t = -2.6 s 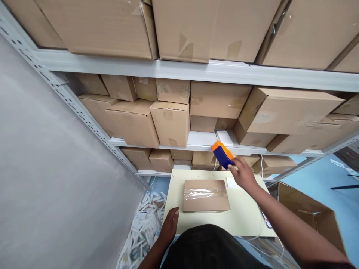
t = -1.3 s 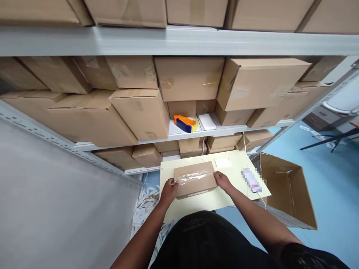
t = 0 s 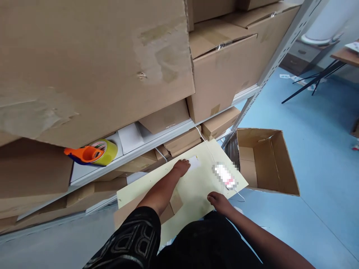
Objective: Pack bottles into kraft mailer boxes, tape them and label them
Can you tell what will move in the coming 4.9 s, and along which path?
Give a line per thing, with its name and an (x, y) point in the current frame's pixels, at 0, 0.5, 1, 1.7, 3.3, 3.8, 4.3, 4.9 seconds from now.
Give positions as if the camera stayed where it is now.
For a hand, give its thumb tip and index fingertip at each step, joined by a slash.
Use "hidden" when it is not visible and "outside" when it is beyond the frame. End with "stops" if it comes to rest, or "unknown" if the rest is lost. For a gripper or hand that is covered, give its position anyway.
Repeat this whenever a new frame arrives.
white shipping label: (192, 162) (192, 162) (194, 161) (195, 161) (162, 170) (155, 186) (127, 232) (131, 231)
left hand: (185, 170)/(188, 169) (187, 171)/(187, 172) (191, 172)/(190, 168) (196, 164)/(195, 165) (155, 173)/(155, 176) (87, 254)/(112, 240) outside outside

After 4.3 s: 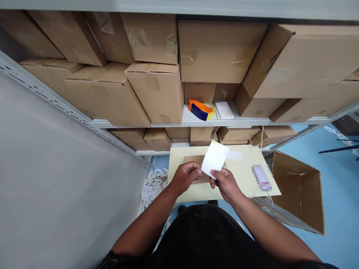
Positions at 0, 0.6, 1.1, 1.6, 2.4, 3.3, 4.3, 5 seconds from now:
taped kraft mailer box: (201, 168) (201, 168) (201, 168) (201, 168) (201, 168) (201, 168) (204, 168) (222, 161)
white shipping label: (215, 158) (215, 160) (207, 174) (199, 174) (206, 160) (201, 168) (203, 166) (217, 157)
left hand: (202, 171)/(200, 173) (204, 173)/(202, 175) (209, 175)/(208, 178) (186, 190)/(186, 191) (153, 188)/(156, 187) (194, 164)/(195, 160) (190, 175)/(186, 165) (208, 166)/(205, 155)
right hand: (211, 170)/(212, 177) (213, 171)/(215, 178) (214, 175)/(215, 171) (213, 172)/(211, 176) (213, 176)/(212, 177) (216, 170)/(213, 168) (221, 169)/(221, 168) (255, 176)/(253, 172)

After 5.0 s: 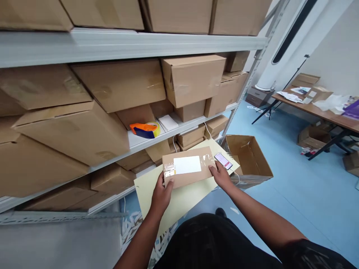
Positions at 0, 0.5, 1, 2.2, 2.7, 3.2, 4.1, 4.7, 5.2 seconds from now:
taped kraft mailer box: (188, 167) (233, 144) (252, 147) (253, 181) (253, 181) (253, 181) hidden hidden hidden
white shipping label: (187, 165) (225, 144) (247, 148) (252, 182) (252, 182) (252, 182) hidden hidden hidden
large open cardboard carton: (247, 158) (247, 158) (247, 158) (252, 150) (265, 166) (259, 159) stops
left hand: (172, 179)/(166, 171) (230, 142)/(225, 136) unknown
right hand: (211, 166)/(210, 163) (264, 147)/(260, 146) (284, 146)/(284, 147) (252, 175)/(250, 178) (276, 198)/(279, 200) unknown

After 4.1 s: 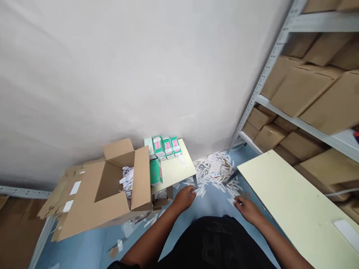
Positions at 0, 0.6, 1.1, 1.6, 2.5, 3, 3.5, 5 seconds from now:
green bottle retail box: (158, 146) (158, 146) (156, 145) (160, 146) (192, 137) (252, 145) (297, 170) (311, 185)
left hand: (195, 195)/(197, 193) (169, 158)/(166, 158) (159, 153)/(153, 152) (161, 151)/(158, 152) (180, 132)/(183, 135) (245, 137)/(241, 136) (306, 173)/(309, 162) (318, 184)/(318, 181)
right hand: (234, 200)/(232, 200) (199, 153)/(200, 157) (162, 148)/(164, 149) (162, 148)/(164, 150) (203, 128)/(201, 132) (264, 155)/(261, 152) (292, 180)/(301, 171) (309, 188)/(314, 184)

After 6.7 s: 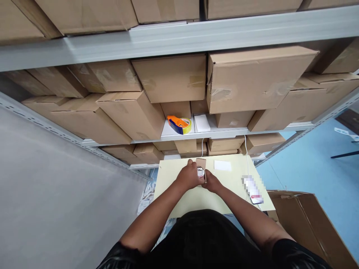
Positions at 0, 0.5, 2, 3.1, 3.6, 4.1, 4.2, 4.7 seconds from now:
green bottle retail box: (201, 173) (200, 178) hidden hidden (194, 171) (194, 171) (193, 173) (197, 176)
pink bottle: (200, 173) (187, 175) (190, 173) (191, 175) (199, 183) (203, 183) (210, 175) (205, 164)
left hand: (202, 179)/(198, 171) (178, 175)/(176, 169) (188, 175)/(199, 166) unknown
right hand: (202, 185)/(202, 175) (205, 187)/(209, 168) (191, 157)/(190, 155) (190, 168)/(198, 158) (225, 159)/(213, 159) (220, 162)/(208, 157) (221, 160)/(217, 154) (207, 155)/(214, 147)

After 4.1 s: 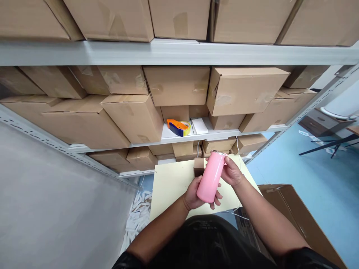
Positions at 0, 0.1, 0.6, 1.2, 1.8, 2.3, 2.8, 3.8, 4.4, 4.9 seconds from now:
green bottle retail box: (199, 169) (199, 170) (198, 176) (199, 178) (202, 175) (203, 175) (203, 176) (202, 175) (183, 174) (165, 166)
pink bottle: (211, 177) (216, 169) (208, 161) (204, 168) (203, 170) (202, 176) hidden hidden hidden hidden
left hand: (202, 176)/(217, 187) (201, 174)/(207, 181) (195, 172)/(195, 166) (194, 174)/(192, 170) (196, 175)/(194, 170) (196, 177)/(193, 172) (198, 174)/(198, 165) (201, 182)/(203, 181) (183, 183)/(179, 172) (164, 174)/(163, 164)
right hand: (226, 156)/(212, 154) (226, 155)/(219, 151) (210, 153)/(214, 146) (203, 166)/(207, 156) (199, 173)/(204, 166) (205, 180)/(209, 168) (206, 183)/(202, 177) (207, 181)/(206, 179) (187, 183)/(186, 175) (168, 175)/(168, 167)

